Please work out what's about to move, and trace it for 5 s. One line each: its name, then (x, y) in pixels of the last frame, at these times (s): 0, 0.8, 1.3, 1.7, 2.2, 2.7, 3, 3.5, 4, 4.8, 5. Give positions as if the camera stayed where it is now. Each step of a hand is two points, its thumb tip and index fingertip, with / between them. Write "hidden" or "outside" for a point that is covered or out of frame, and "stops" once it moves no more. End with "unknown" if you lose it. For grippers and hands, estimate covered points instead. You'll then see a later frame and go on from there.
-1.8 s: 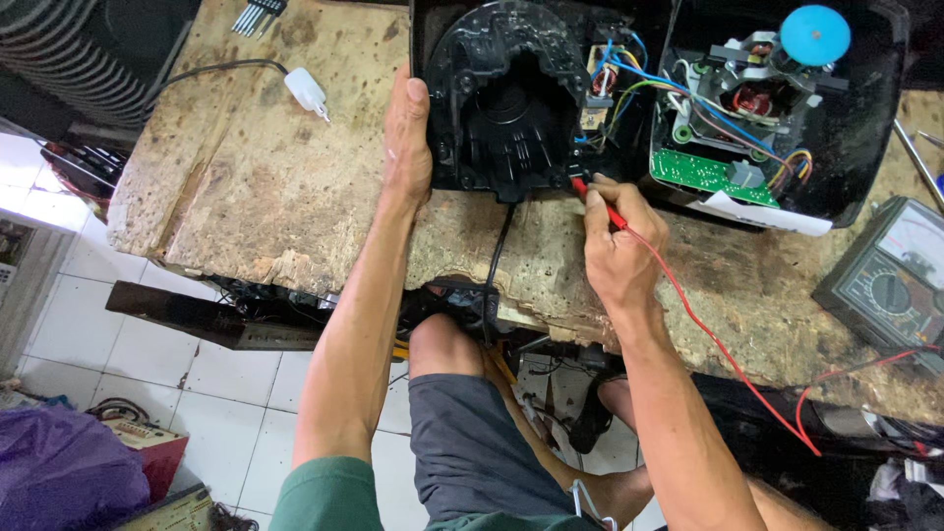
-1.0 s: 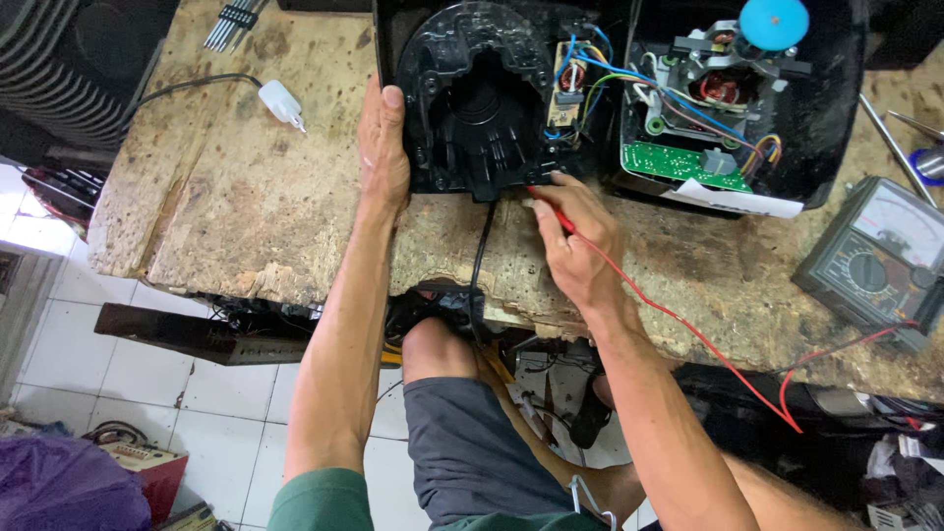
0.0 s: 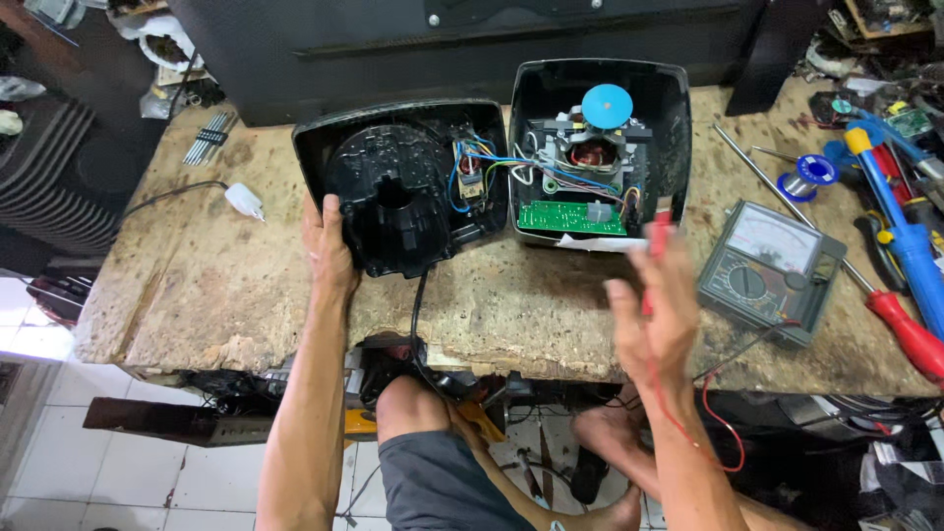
black housing with motor and circuit board: (599, 153) (604, 163) (604, 168) (614, 156) (608, 148) (618, 152) (611, 107) (602, 104) (597, 113) stops
red multimeter probe: (655, 258) hidden hidden hidden hidden hidden (730, 120) (742, 226) (755, 340) (669, 428) (658, 438)
left hand: (329, 191)/(316, 169) (326, 188)/(316, 173) (320, 193)/(317, 177) (332, 188)/(327, 164) (334, 186)/(326, 160) (331, 193)/(329, 163) (326, 184)/(328, 166) (323, 173)/(342, 192) (326, 183)/(335, 165) (320, 201)/(313, 174) (317, 207)/(308, 177)
right hand: (612, 278)/(626, 245) (650, 218)/(664, 189) (651, 230)/(696, 166) (649, 228)/(664, 185) (648, 197)/(664, 167) (687, 151)/(675, 154) (677, 110)/(694, 74) (650, 125)/(677, 84) (729, 342)/(727, 318) (667, 452)/(654, 434) (640, 421)/(632, 403)

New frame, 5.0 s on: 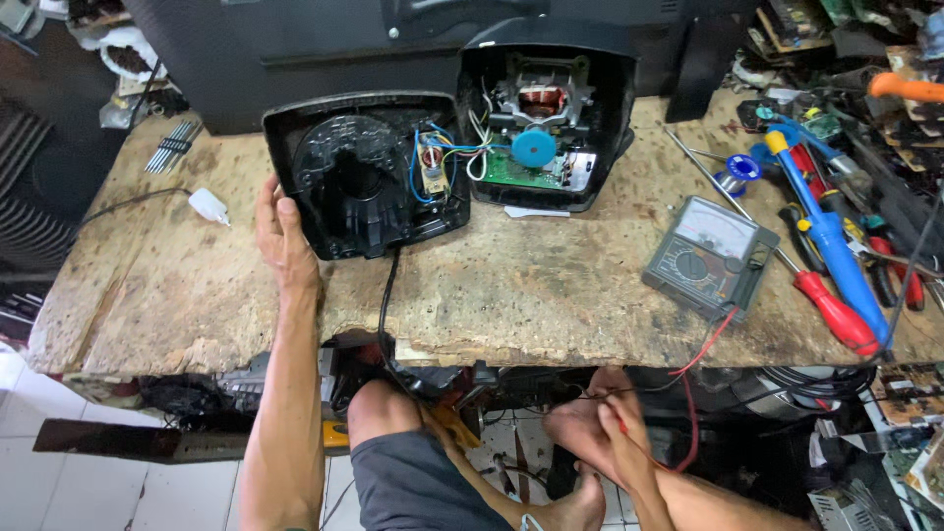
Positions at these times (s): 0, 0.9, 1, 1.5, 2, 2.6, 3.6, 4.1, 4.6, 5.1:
red multimeter probe: (619, 422) (594, 469) (592, 474) (578, 499) (590, 419) (614, 261) (563, 199) stops
black multimeter probe: hidden hidden hidden hidden (388, 435) (511, 226) stops
left hand: (282, 204)/(274, 177) (266, 213)/(238, 186) (254, 246)/(215, 221) (561, 509)/(557, 496) (400, 423)/(406, 394) (530, 215)/(540, 192) (531, 225)/(536, 197) stops
right hand: (602, 407)/(595, 391) (573, 476)/(573, 441) (570, 436)/(575, 403) (572, 402)/(614, 369) (540, 347)/(567, 318) (597, 253)/(587, 246) (546, 189)/(542, 182) stops

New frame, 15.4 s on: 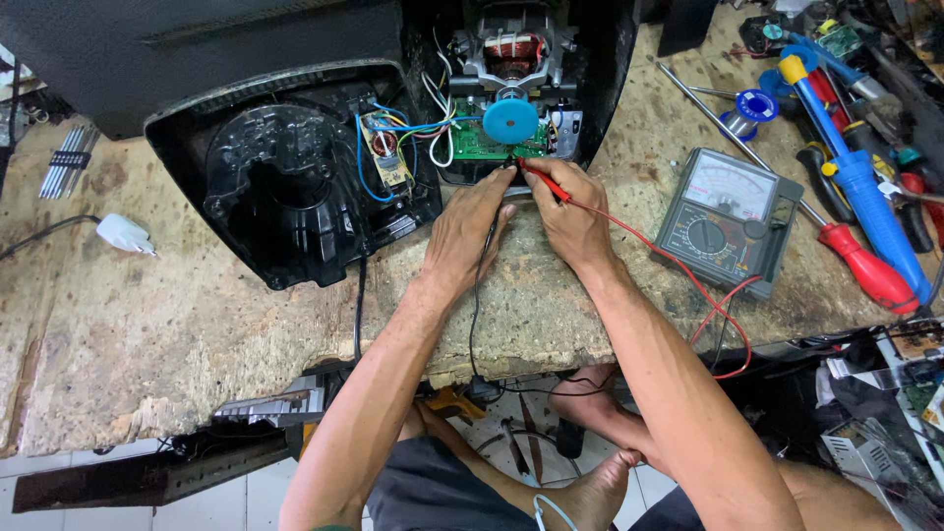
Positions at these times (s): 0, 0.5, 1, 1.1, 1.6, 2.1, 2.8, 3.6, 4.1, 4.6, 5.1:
red multimeter probe: (547, 181) (547, 181) (549, 179) (548, 180) (547, 181) (548, 183) (579, 177) (567, 177) (564, 176) (547, 177) (550, 176)
right hand: (528, 173)/(521, 161) (528, 173)/(521, 161) (529, 172)/(524, 159) (528, 174)/(523, 159) (528, 174)/(523, 160) (530, 173)/(525, 160) (560, 166)/(556, 160) (547, 169)/(543, 157) (546, 171)/(542, 157) (532, 177)/(525, 157) (533, 176)/(526, 157)

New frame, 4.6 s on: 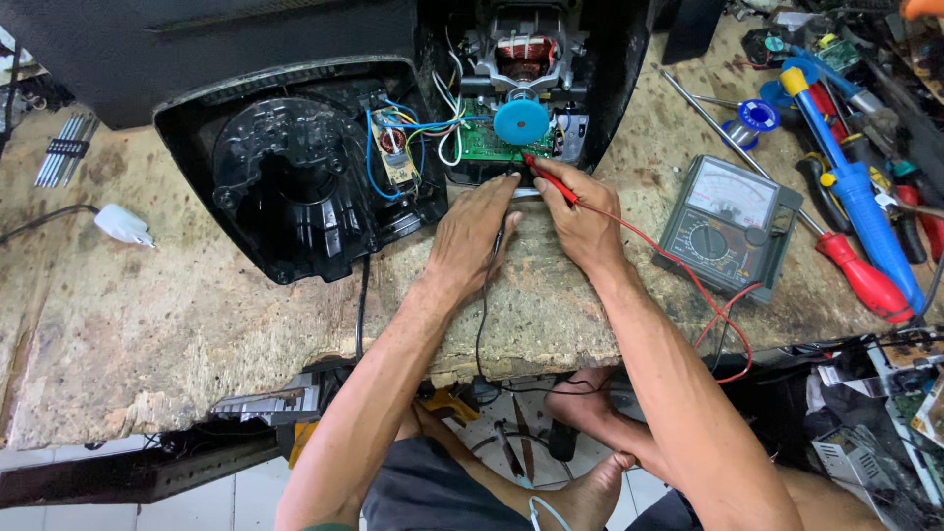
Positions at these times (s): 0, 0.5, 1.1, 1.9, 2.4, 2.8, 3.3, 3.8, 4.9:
red multimeter probe: (553, 180) (556, 179) (557, 189) (583, 349) stops
black multimeter probe: (500, 227) (501, 227) (502, 234) (496, 237) (487, 241) (402, 276) (405, 269) (409, 265) (402, 261)
left hand: (519, 214)/(520, 176) (521, 215)/(522, 179) (519, 217)/(521, 182) (510, 219)/(512, 194) (508, 228)/(506, 196) (422, 280)/(413, 243) (424, 273)/(412, 230) (429, 271)/(414, 230) (418, 257)/(406, 222)
right hand: (538, 180)/(532, 160) (538, 179)/(533, 159) (541, 187)/(533, 165) (574, 359)/(570, 331) stops

